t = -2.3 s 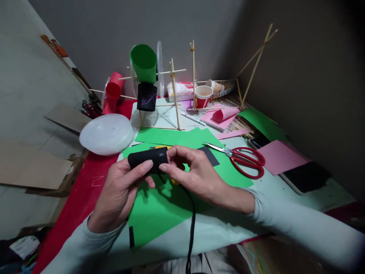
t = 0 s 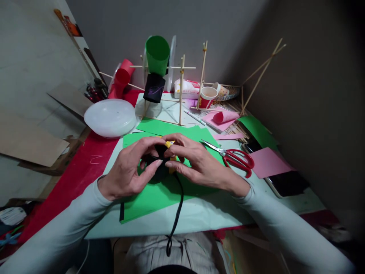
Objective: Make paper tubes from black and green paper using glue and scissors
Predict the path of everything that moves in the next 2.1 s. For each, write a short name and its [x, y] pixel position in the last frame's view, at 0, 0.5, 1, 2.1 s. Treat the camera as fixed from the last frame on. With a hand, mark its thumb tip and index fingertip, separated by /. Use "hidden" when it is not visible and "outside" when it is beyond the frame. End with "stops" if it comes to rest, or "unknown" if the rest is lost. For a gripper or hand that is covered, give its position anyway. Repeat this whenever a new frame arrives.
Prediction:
black paper tube: [158, 160] [168, 134] [158, 147] [113, 130]
yellow hot glue gun: [171, 155] [171, 155] [171, 155] [164, 147]
left hand: [162, 165]/[165, 144] [150, 135]/[154, 132] [150, 135]/[153, 131] [109, 120]/[106, 102]
right hand: [167, 164]/[166, 164] [180, 145]/[175, 147] [169, 154]/[165, 149] [170, 157]/[172, 150]

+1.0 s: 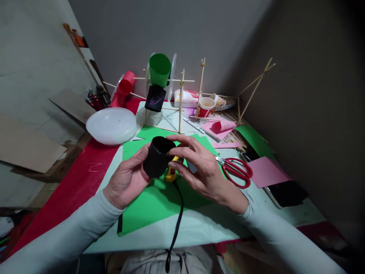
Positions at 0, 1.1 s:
black paper tube: [159, 157] [116, 140]
yellow hot glue gun: [172, 166] [164, 155]
left hand: [150, 144]/[154, 140] [113, 130]/[110, 113]

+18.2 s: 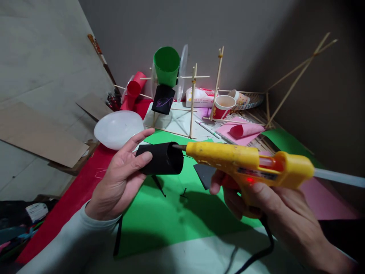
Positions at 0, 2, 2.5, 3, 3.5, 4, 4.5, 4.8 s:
yellow hot glue gun: hidden [246, 165] [247, 172] [247, 177] [244, 175] [251, 172] [257, 169] [251, 172]
left hand: [155, 149]/[153, 128] [159, 151]/[155, 130] [158, 151]/[154, 130] [156, 149]/[155, 130] [155, 149]/[156, 131] [161, 160]/[156, 125] stops

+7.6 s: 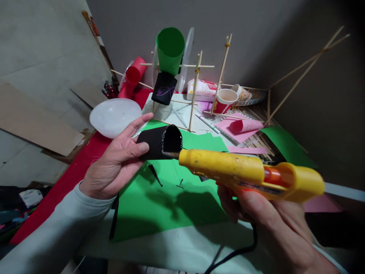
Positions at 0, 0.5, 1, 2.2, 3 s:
left hand: [153, 142]/[153, 114] [151, 141]/[152, 113] [148, 140]/[148, 112] [149, 135]/[147, 111] [150, 137]/[150, 112]
right hand: [241, 195]/[215, 200] [235, 193]/[213, 195] [237, 193]/[213, 189] [236, 199]/[216, 186] [226, 202]/[211, 182]

